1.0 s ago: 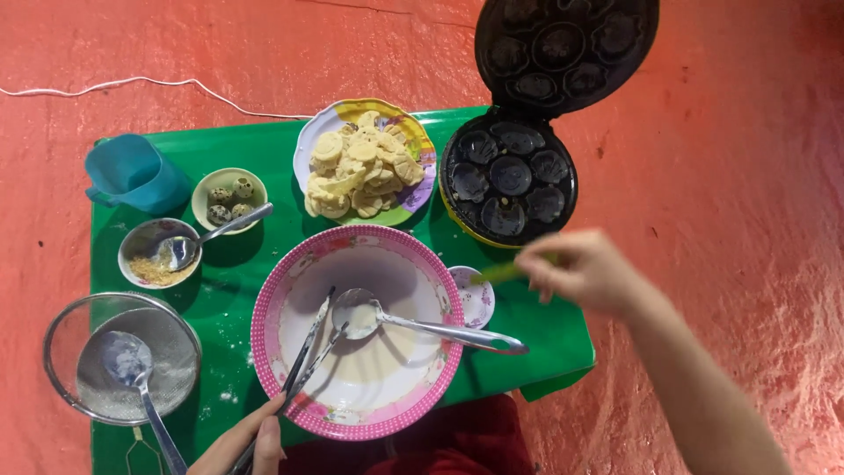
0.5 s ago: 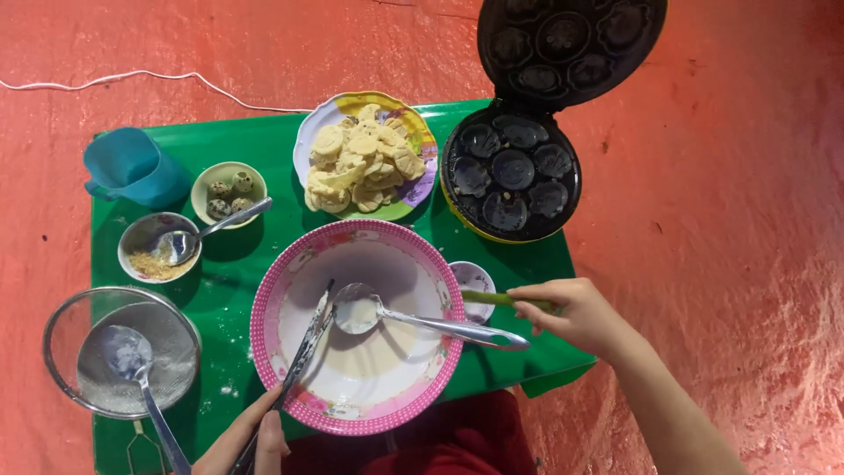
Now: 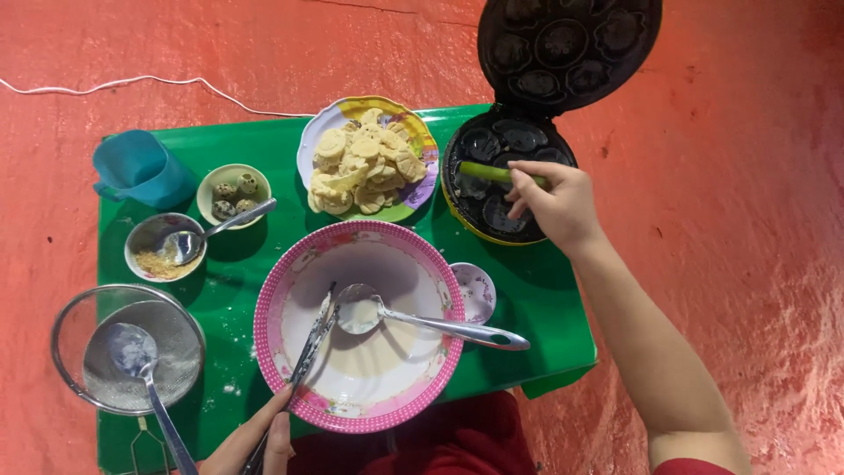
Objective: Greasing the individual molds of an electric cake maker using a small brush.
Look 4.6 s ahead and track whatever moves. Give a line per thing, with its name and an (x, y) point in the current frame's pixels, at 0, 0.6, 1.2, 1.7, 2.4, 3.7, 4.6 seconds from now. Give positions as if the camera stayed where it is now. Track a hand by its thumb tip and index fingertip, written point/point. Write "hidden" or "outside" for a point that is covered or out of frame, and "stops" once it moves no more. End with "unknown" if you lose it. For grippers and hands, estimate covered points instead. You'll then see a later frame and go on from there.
green stalk brush: (502, 174) (504, 201) (513, 201) (546, 241) (496, 296) (472, 297) (472, 297)
black-handled metal tongs: (295, 377) (290, 378) (288, 379) (285, 380) (282, 383) stops
left hand: (279, 411)/(290, 386) (272, 411)/(281, 386) (271, 411)/(277, 386) (266, 410)/(272, 385) (265, 414)/(273, 388) (267, 415)/(270, 389) (260, 417)/(268, 392)
right hand: (514, 174)/(505, 168) (518, 205)/(514, 208) (525, 203)/(524, 212) (571, 250)/(561, 238) (526, 322)/(517, 301) (512, 323)/(518, 283) (536, 339)/(538, 300)

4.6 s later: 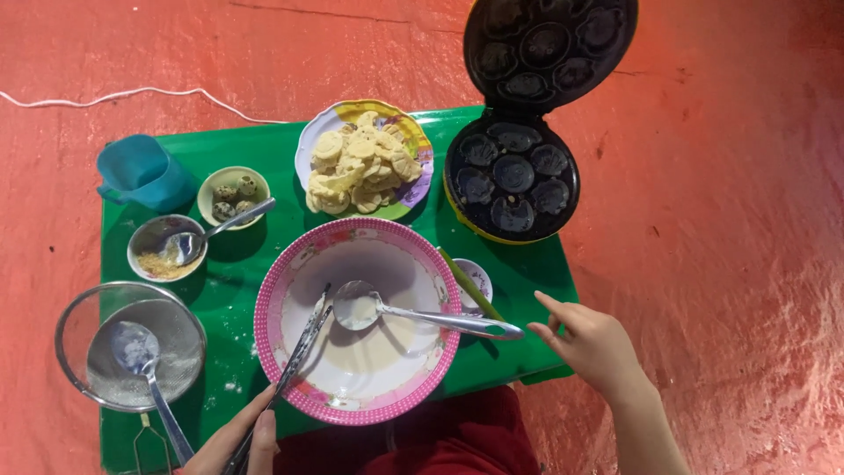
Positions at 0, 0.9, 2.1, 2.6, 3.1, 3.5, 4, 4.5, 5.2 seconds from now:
metal ladle: (425, 317) (420, 310) (438, 335) (466, 327) (453, 303) (417, 331) (384, 339) (384, 342) (446, 323)
black-handled metal tongs: (285, 379) (275, 408) (258, 433) (261, 430) (292, 451) (303, 451) (304, 449) (307, 449) (263, 452)
left hand: (265, 408)/(273, 385) (272, 419)/(280, 402) (248, 443)/(265, 425) (250, 439)/(268, 418) (275, 457)/(299, 448) (289, 465)/(313, 452) (292, 463)/(315, 450) (296, 462)/(316, 447) (254, 461)/(269, 445)
right hand: (535, 331)/(536, 293) (446, 329)/(437, 307) (459, 335)/(448, 330) (492, 323)/(480, 327) (469, 320)/(459, 304) (431, 339)/(422, 334) (410, 370)/(387, 349) (433, 371)/(384, 379) (465, 344)/(445, 321)

